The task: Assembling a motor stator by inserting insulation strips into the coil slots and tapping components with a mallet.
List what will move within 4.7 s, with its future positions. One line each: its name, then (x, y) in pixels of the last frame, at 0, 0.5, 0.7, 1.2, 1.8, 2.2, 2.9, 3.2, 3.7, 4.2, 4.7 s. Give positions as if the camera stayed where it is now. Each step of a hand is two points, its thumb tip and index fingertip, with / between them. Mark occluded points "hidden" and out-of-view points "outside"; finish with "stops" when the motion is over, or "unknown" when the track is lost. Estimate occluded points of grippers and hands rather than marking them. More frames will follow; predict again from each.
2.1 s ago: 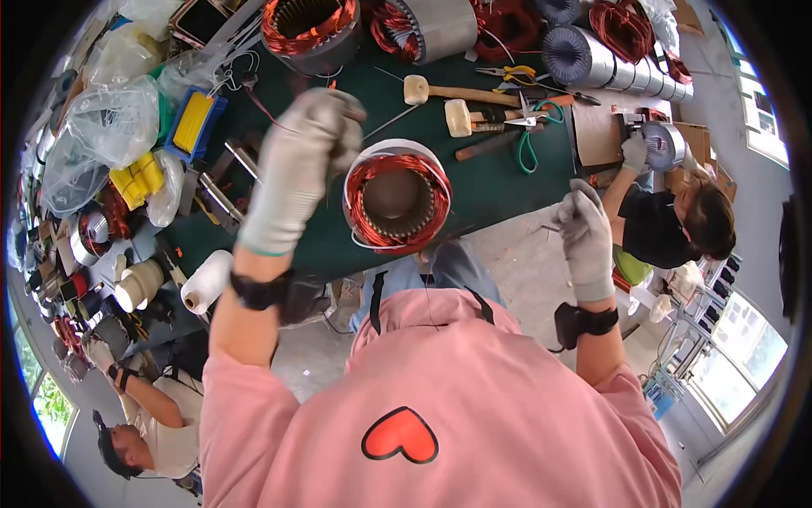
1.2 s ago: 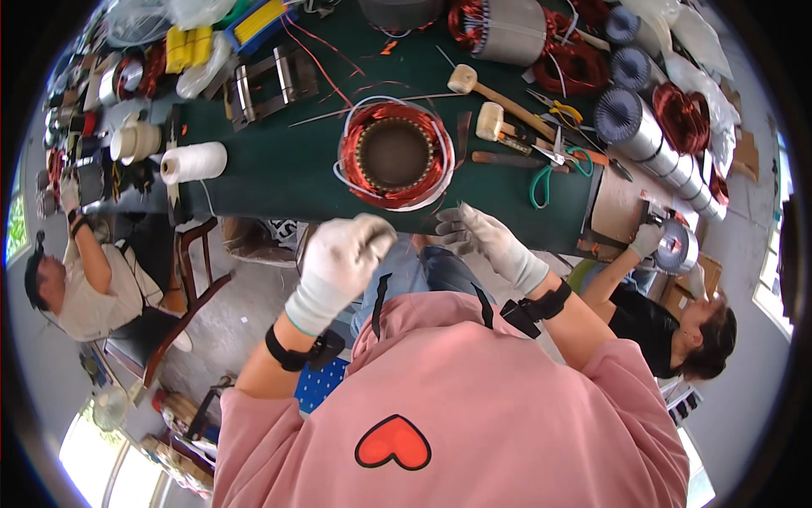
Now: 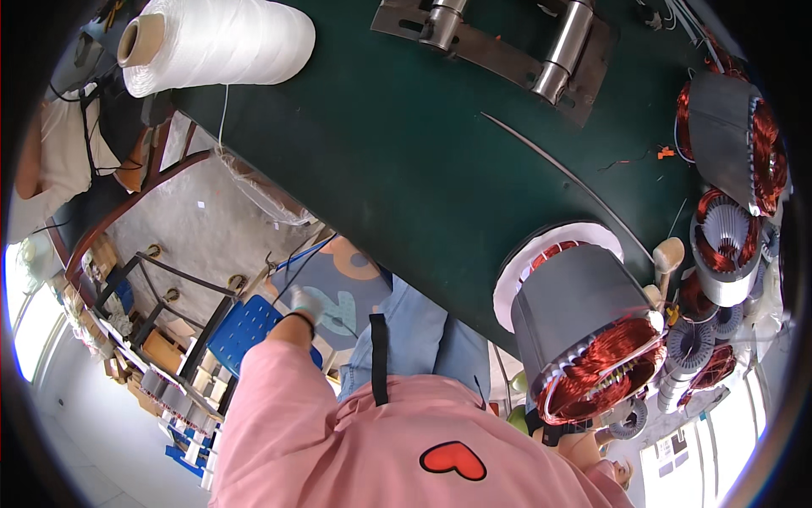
stator with copper windings: (586, 333) (586, 333) (586, 333) (586, 333) (597, 328) (581, 424) (588, 391) (600, 361) (598, 391) (594, 354) (594, 365)
wooden mallet with black-taped handle: (642, 328) (642, 328) (642, 328) (642, 328) (642, 328) (642, 328) (642, 328) (642, 328) (642, 328) (639, 313) (638, 491)
left hand: (314, 314)/(312, 309) (388, 246)/(387, 239) (391, 218)/(388, 212) (369, 203)/(369, 194) (689, 344)/(694, 320) (592, 453)/(613, 438) (524, 392)/(585, 399) (538, 370)/(569, 368) (518, 415)/(569, 392) (533, 380)/(557, 364) (528, 361)/(628, 365)
right hand: (586, 341)/(573, 343) (580, 334)/(567, 332) (579, 335)/(567, 331) (567, 335)/(546, 332) (666, 354)/(668, 312) (631, 502)/(633, 495) (585, 362)/(595, 356) (619, 318)/(633, 311) (651, 344)/(662, 340) (634, 305)/(646, 290) (656, 486)/(666, 461)

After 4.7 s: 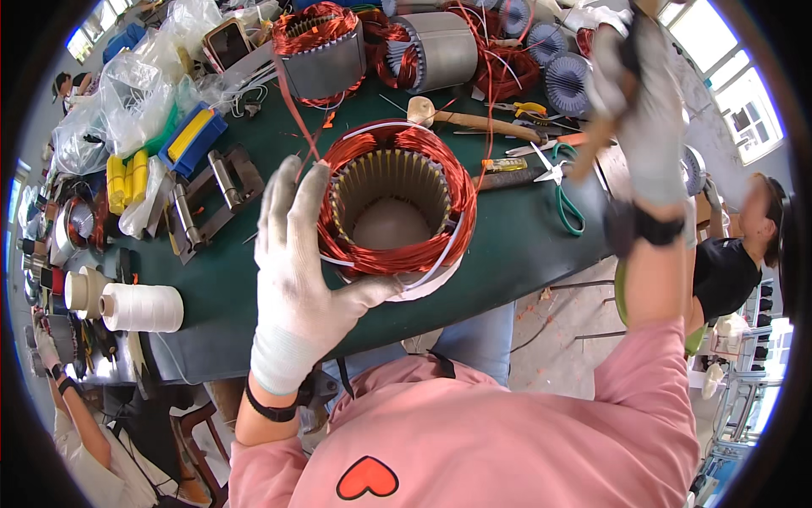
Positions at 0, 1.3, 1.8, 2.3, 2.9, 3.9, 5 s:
stator with copper windings: (393, 203) (399, 213) (407, 214) (410, 208) (413, 205) (429, 221) (417, 204)
wooden mallet with black-taped handle: (624, 76) (618, 124) (485, 94) (488, 162) (577, 219) (553, 152) (553, 152)
left hand: (395, 280)/(321, 170) (402, 297)/(317, 181) (417, 296)/(318, 184) (430, 279)/(329, 186) (417, 281)/(324, 219) outside (423, 299)/(421, 235)
right hand: (640, 54)/(598, 54) (574, 134)/(557, 130) (550, 147)/(547, 101) (512, 188)/(527, 162) (593, 157)/(548, 192) (326, 235)/(312, 235) (527, 240)/(521, 232)

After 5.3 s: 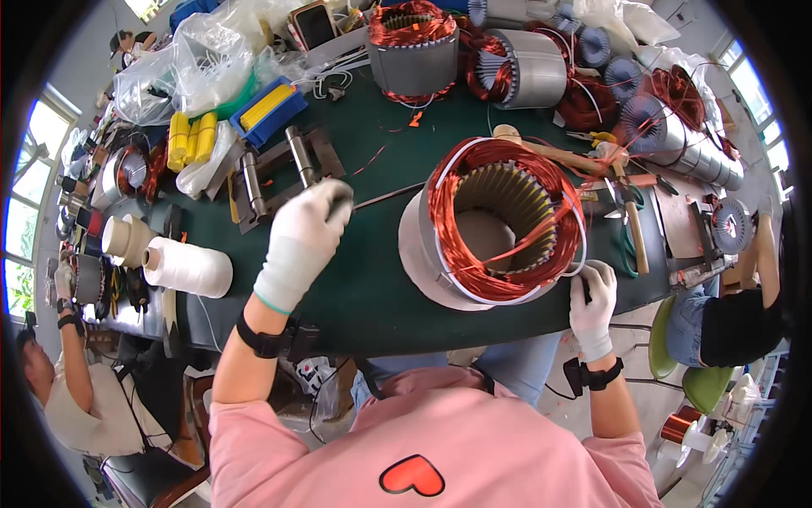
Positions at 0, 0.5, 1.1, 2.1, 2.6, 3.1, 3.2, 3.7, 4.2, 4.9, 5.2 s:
long thin metal rod: (391, 194) (363, 212) (414, 410) (625, 254) (618, 236) (616, 243) (617, 242) (617, 237) hidden hidden hidden
metal twin-roller stand: (282, 174) (282, 174) (282, 174) (282, 174) (300, 159) (316, 147) stops
narrow white insulation strip: hidden hidden hidden hidden hidden hidden (234, 179) (271, 224) stops
left hand: (346, 213)/(347, 190) (300, 261)/(295, 256) (326, 398)/(291, 384) (323, 440)/(318, 404) (286, 200)/(265, 186) (266, 194)/(238, 179) (264, 191)/(237, 180) (260, 240)/(252, 220) (166, 438)/(173, 422) (341, 434)/(326, 414) (278, 490)/(278, 488)
right hand: (579, 278)/(575, 269) (552, 322)/(547, 314) (496, 398)/(439, 410) (631, 268)/(615, 255) (616, 269)/(604, 257) (615, 270)/(605, 269) (614, 270)/(604, 267) (614, 270)/(601, 261) (621, 266)/(609, 259) (631, 253)/(619, 248) (631, 255)/(620, 249)

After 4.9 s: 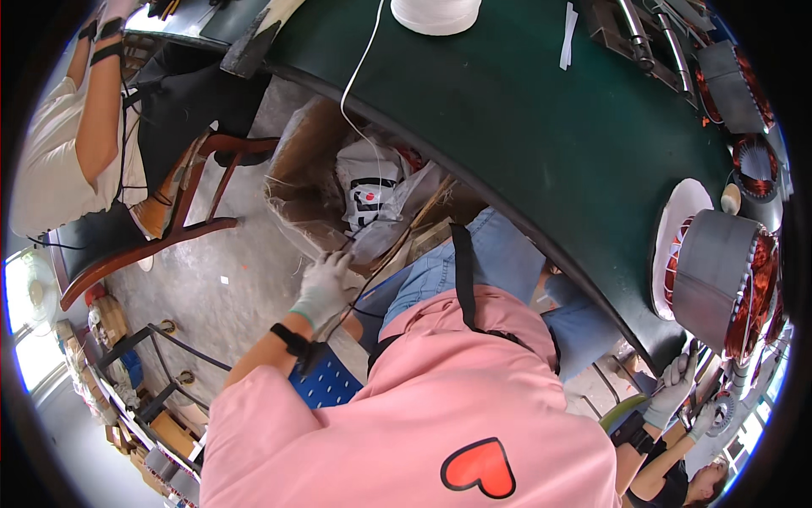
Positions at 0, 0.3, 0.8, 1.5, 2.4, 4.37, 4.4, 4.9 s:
wide white insulation strips: hidden hidden hidden hidden hidden (312, 156) (307, 154) (640, 460)
left hand: (350, 286)/(347, 255) (226, 302)/(226, 299) (349, 217)/(338, 198) (329, 205)/(313, 187) (356, 176)/(349, 183) (293, 148)/(298, 141) (287, 144)/(292, 138) (595, 480)/(619, 494)
right hand: (694, 356)/(692, 344) (693, 357)/(692, 346) (690, 361)/(696, 343) (695, 361)/(698, 344) (697, 368)/(704, 353) (695, 353)/(697, 339) (695, 353)/(697, 338) (669, 432)/(649, 394)

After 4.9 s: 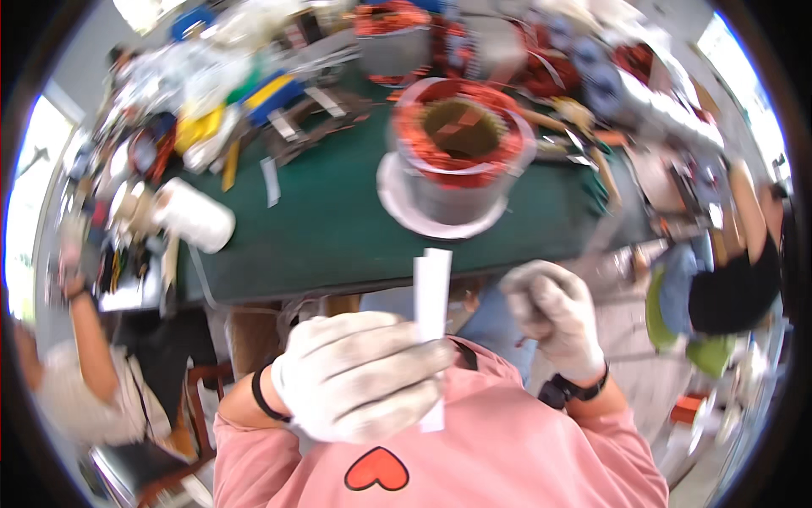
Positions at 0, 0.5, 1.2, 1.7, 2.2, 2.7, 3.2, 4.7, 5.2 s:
stator with copper windings: (457, 150) (457, 150) (457, 150) (457, 150) (457, 139) (456, 137) (462, 137) (470, 117) (459, 130)
long thin metal rod: hidden (609, 203) (576, 205) (574, 211) (532, 262) (569, 252) (557, 236) (537, 188) (543, 254)
wide white insulation strips: (431, 337) (520, 266) (489, 270) (485, 290) (465, 201) (492, 191) (528, 181) (512, 148) (450, 194)
left hand: (419, 384)/(427, 375) (524, 276)/(529, 260) (510, 266)/(499, 259) (495, 277)/(490, 264) (467, 207)/(472, 194) (473, 195)/(484, 198) (507, 182)/(506, 185) (497, 182)/(519, 170) (433, 195)/(452, 178)
right hand: (541, 283)/(503, 285) (567, 246)/(550, 250) (534, 249)/(519, 252) (531, 264)/(514, 267) (596, 321)/(588, 294) (642, 318)/(634, 278) (597, 280)/(584, 245) (567, 221)/(560, 206) (592, 312)/(573, 262)

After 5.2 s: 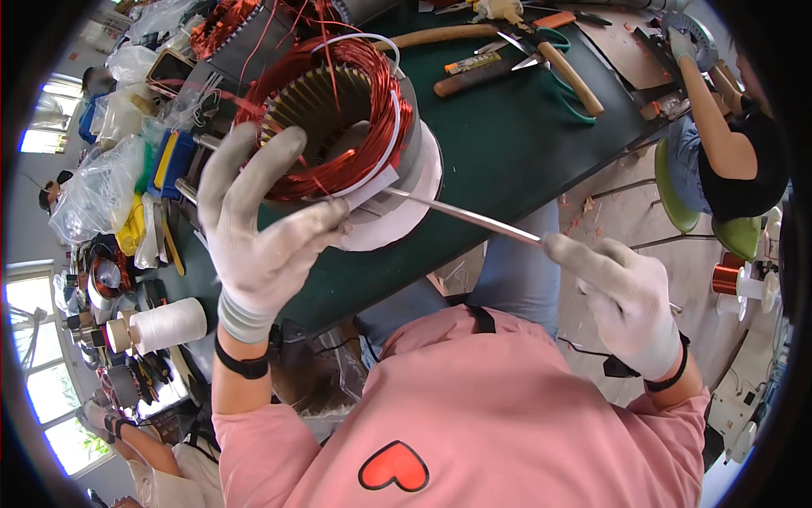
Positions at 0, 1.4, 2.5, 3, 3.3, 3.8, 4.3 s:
stator with copper windings: (327, 123) (319, 124) (298, 121) (319, 122) (317, 128) (315, 132) (315, 141)
long thin metal rod: (507, 230) (481, 168) (470, 158) (535, 200) (500, 234) (484, 192) (462, 173)
wide white insulation strips: (369, 189) (462, 130) (423, 148) (355, 207) (371, 191) (432, 146) (448, 152)
left hand: (334, 223)/(337, 205) (404, 161)/(404, 155) (243, 77)/(234, 30) (314, 236)/(310, 218) (323, 221)/(322, 214) (393, 180)/(390, 172) (307, 37)/(317, 22)
right hand: (593, 283)/(551, 238) (536, 201)/(493, 162) (518, 186)/(502, 187) (590, 245)/(555, 202) (573, 274)/(523, 230) (550, 221)/(483, 167) (525, 204)/(478, 168)

